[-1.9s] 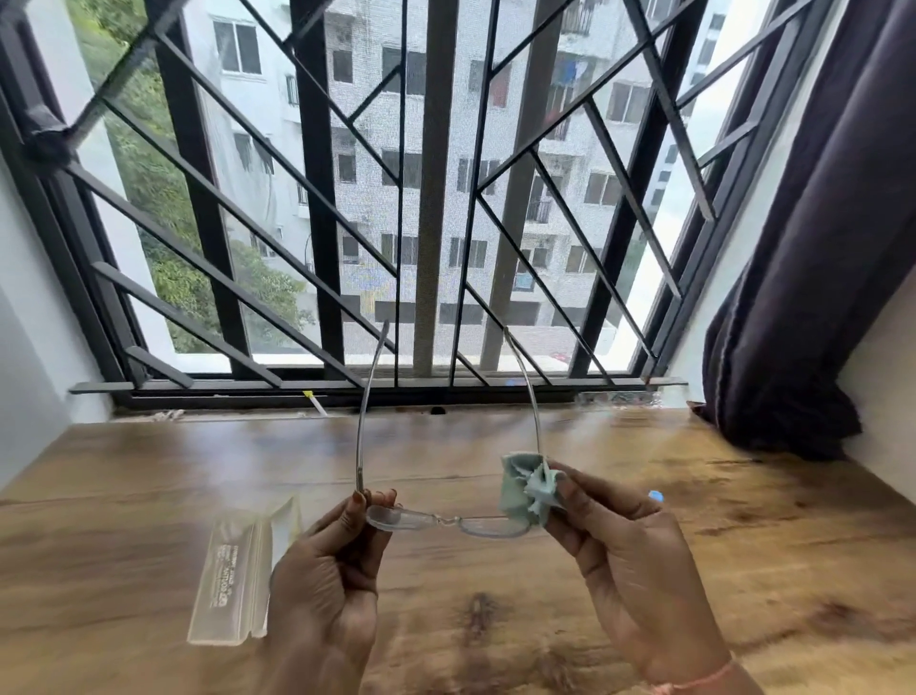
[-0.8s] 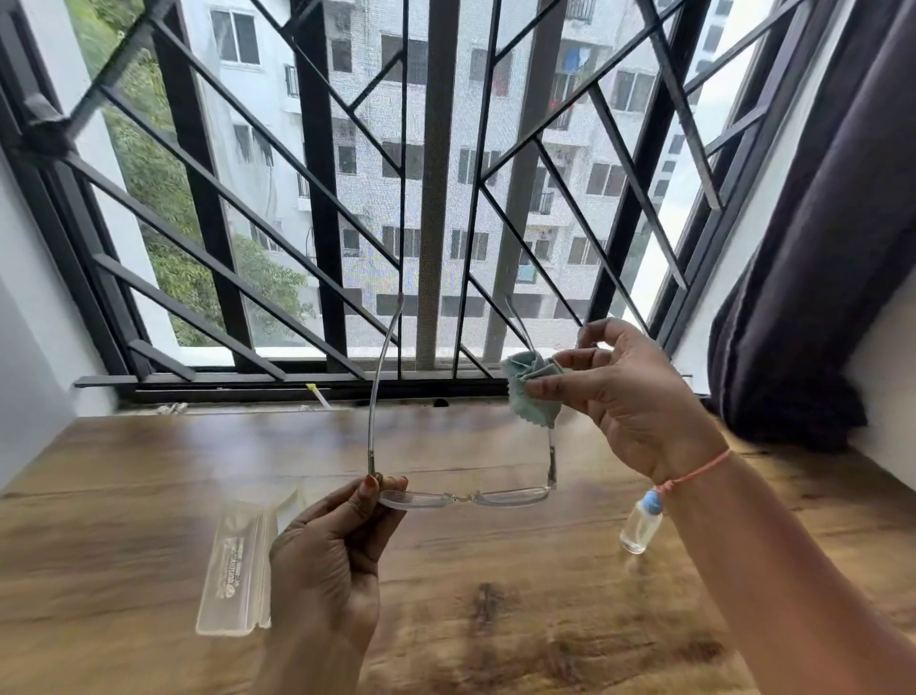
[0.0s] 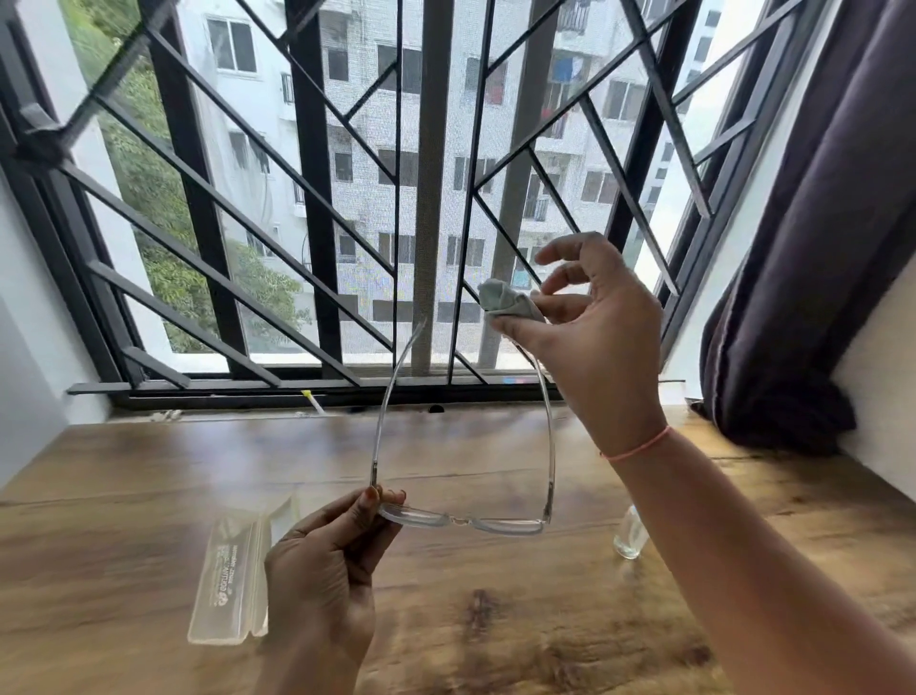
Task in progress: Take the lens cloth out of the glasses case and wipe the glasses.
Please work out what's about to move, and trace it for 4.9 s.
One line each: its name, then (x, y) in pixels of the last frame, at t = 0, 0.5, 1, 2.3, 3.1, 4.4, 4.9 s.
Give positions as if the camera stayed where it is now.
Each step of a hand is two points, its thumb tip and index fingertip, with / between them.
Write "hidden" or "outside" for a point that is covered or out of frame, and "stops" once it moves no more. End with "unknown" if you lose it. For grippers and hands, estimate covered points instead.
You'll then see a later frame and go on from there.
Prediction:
clear-framed glasses: (461, 522) (429, 518) (472, 527) (514, 470) (504, 478) (551, 477) (559, 483)
pale green lens cloth: (510, 304) (601, 490) (610, 560) hidden hidden (666, 574) (666, 574)
left hand: (379, 496)/(385, 493) (344, 500)/(350, 494) (406, 519)/(389, 499) (464, 475)/(435, 455) (424, 495)/(444, 465) (456, 468)/(467, 461) (477, 470)/(486, 466)
right hand: (484, 303)/(534, 254) (594, 490)/(613, 475) (618, 571)/(619, 560) (587, 471)/(595, 441) (581, 509)/(569, 504) (636, 468)/(638, 454) (632, 477)/(610, 460)

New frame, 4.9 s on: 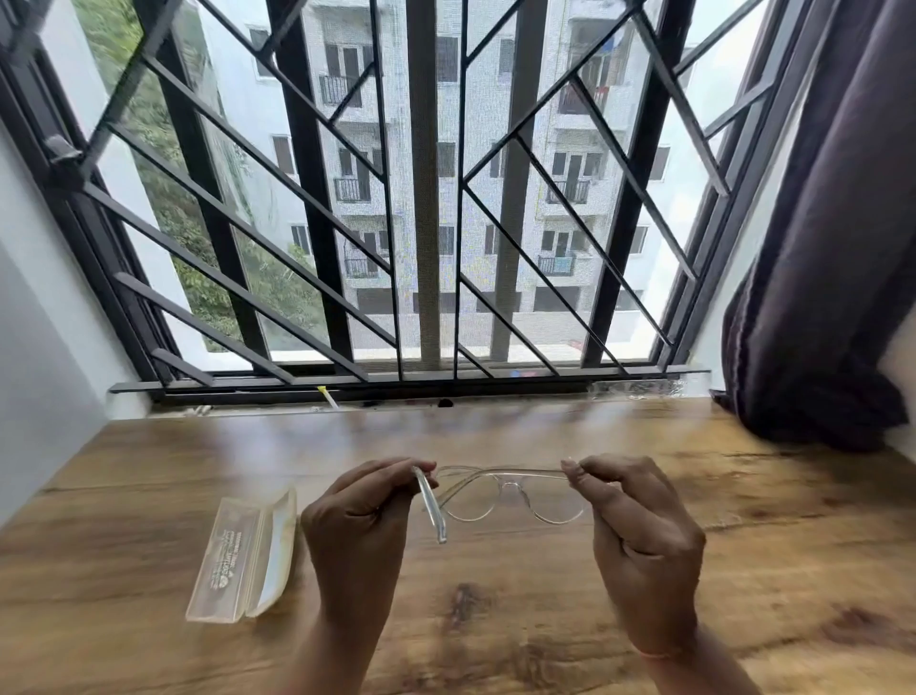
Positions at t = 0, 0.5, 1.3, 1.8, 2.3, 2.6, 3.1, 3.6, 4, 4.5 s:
clear-framed glasses: (508, 484) (502, 488) (507, 489) (505, 497) (505, 499) (508, 501) (516, 511) (491, 423) (490, 412) (502, 443)
left hand: (420, 471)/(432, 467) (413, 472)/(421, 468) (443, 478)/(428, 450) (447, 464)/(451, 463) (441, 469)/(448, 468) (458, 476)/(455, 469) (504, 489)/(496, 490) (475, 386)/(480, 401) (502, 408)/(494, 398) (505, 449)/(508, 441)
right hand: (593, 479)/(567, 461) (573, 477)/(562, 452) (572, 480)/(572, 468) (569, 483)/(570, 476) (567, 491)/(574, 483) (572, 492)/(578, 489) (560, 500)/(561, 496) (597, 430)/(597, 389) (603, 438)/(611, 394) (577, 460)/(580, 431)

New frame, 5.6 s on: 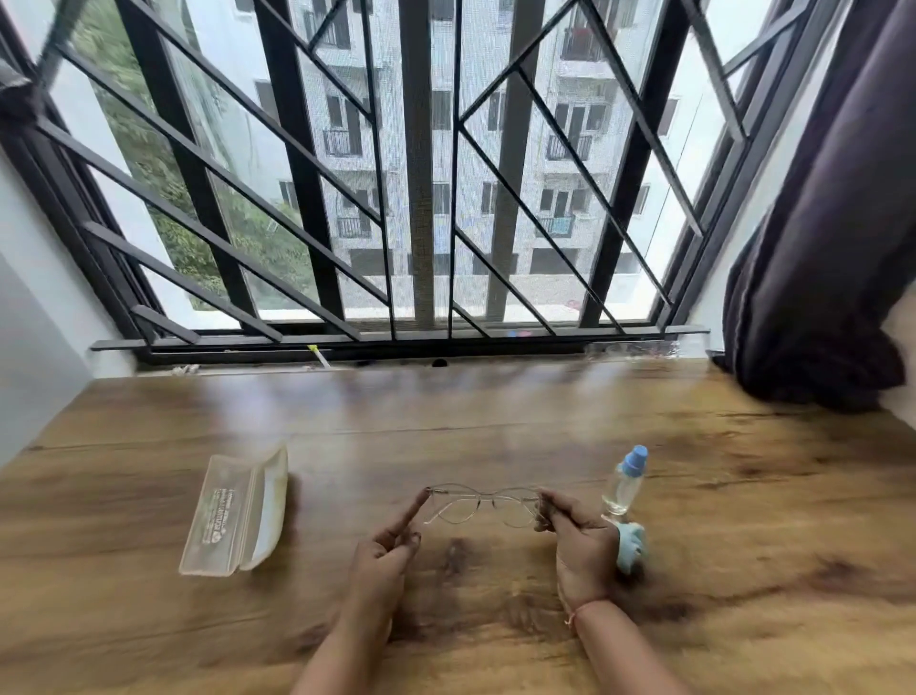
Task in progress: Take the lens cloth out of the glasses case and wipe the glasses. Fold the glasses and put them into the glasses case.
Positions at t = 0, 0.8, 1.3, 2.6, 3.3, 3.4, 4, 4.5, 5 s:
clear-framed glasses: (487, 502) (484, 510) (489, 513) (490, 513) (488, 516) (486, 519) (464, 533) (453, 549) (452, 544)
translucent plastic glasses case: (238, 513) (238, 513) (238, 513) (240, 511) (256, 507) (259, 505) (420, 506) (453, 531) (452, 530)
left hand: (426, 538)/(432, 494) (420, 546)/(430, 500) (422, 548)/(431, 504) (203, 558)/(166, 563) (210, 539)/(179, 537) (215, 536)/(186, 532) (361, 497)/(359, 469) (397, 494)/(395, 468) (397, 497)/(389, 472)
right hand: (543, 507)/(541, 489) (543, 511)/(534, 493) (546, 509)/(543, 487) (541, 505)/(543, 486) (537, 505)/(537, 490) (533, 505)/(533, 492) (515, 508)/(512, 497) (512, 536)/(510, 517) (511, 538)/(509, 520)

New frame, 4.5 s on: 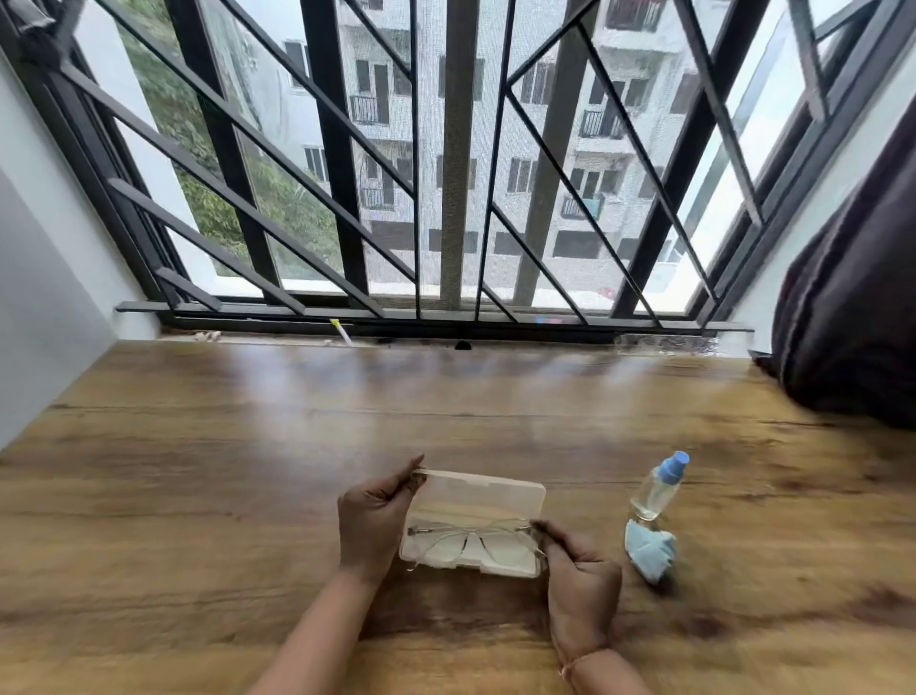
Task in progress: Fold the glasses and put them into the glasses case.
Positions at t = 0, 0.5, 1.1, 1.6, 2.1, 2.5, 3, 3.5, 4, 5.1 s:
clear-framed glasses: (472, 542) (472, 537) (469, 537) (469, 537) (468, 536) (469, 537) (471, 536) (343, 467) (295, 476) (283, 479)
translucent plastic glasses case: (474, 524) (473, 522) (471, 523) (471, 522) (470, 519) (470, 519) (472, 518) (328, 460) (278, 470) (262, 479)
left hand: (418, 482)/(417, 456) (417, 485)/(411, 459) (415, 487)/(409, 459) (414, 486)/(408, 457) (412, 482)/(411, 454) (402, 515)/(398, 490) (405, 552)/(416, 501) (356, 554)/(289, 488) (330, 574)/(259, 498) (327, 568)/(279, 493)
right hand: (535, 533)/(534, 515) (533, 535)/(534, 518) (530, 538)/(526, 518) (528, 540)/(525, 514) (529, 537)/(533, 517) (530, 535)/(534, 516) (536, 533)/(532, 509) (399, 435)/(399, 389) (343, 440)/(335, 400) (404, 457)/(410, 411)

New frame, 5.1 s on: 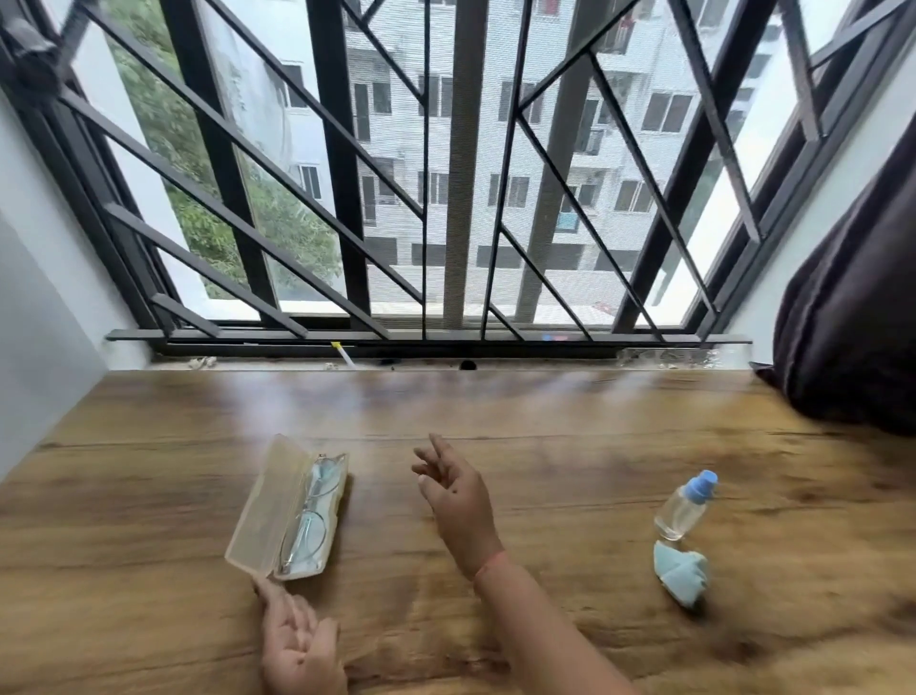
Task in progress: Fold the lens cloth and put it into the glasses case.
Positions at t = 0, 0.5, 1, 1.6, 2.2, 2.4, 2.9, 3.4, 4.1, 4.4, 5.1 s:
pale green lens cloth: (680, 573) (677, 570) (620, 532) (646, 536) (615, 550) (603, 517) (594, 545) (601, 580) (638, 418) (697, 182) (665, 278)
right hand: (427, 486)/(429, 438) (672, 597)/(679, 563) (634, 560)/(619, 550) (691, 545)/(655, 501) (651, 548)/(658, 538) (694, 578)/(641, 509) (624, 546)/(610, 477) (604, 524)/(606, 506) (794, 309)/(790, 316) (863, 45)/outside (790, 209)/(774, 186)

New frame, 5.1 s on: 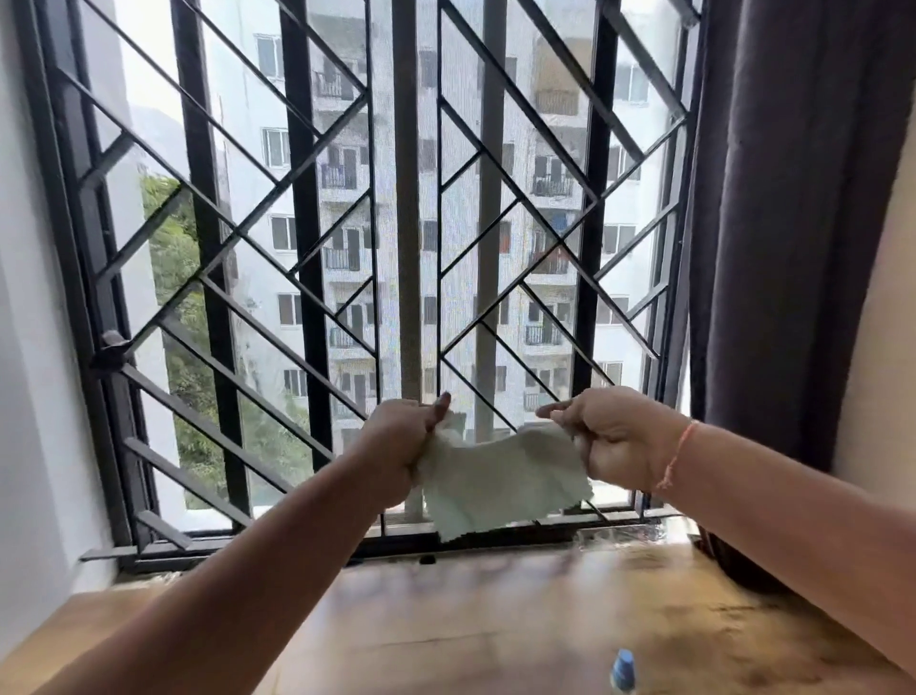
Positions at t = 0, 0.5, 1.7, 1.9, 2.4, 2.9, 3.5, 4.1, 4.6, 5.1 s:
pale green lens cloth: (504, 479) (496, 484) (449, 419) (439, 419) (438, 408) (447, 406) (450, 437) (464, 429) (453, 437) (446, 443)
left hand: (448, 406)/(456, 433) (438, 480)/(443, 457) (392, 390)/(388, 378) (378, 393)/(378, 386) (369, 384)/(374, 379) (381, 389)/(384, 366) (438, 390)/(449, 393) (416, 420)/(383, 336) (429, 428)/(420, 413) (422, 429)/(410, 406)
right hand: (566, 431)/(545, 422) (556, 453)/(543, 437) (502, 401)/(508, 391) (494, 404)/(501, 390) (495, 384)/(514, 372) (504, 390)/(497, 376) (441, 393)/(432, 387) (472, 404)/(483, 365) (466, 414)/(472, 390) (465, 413)/(466, 399)

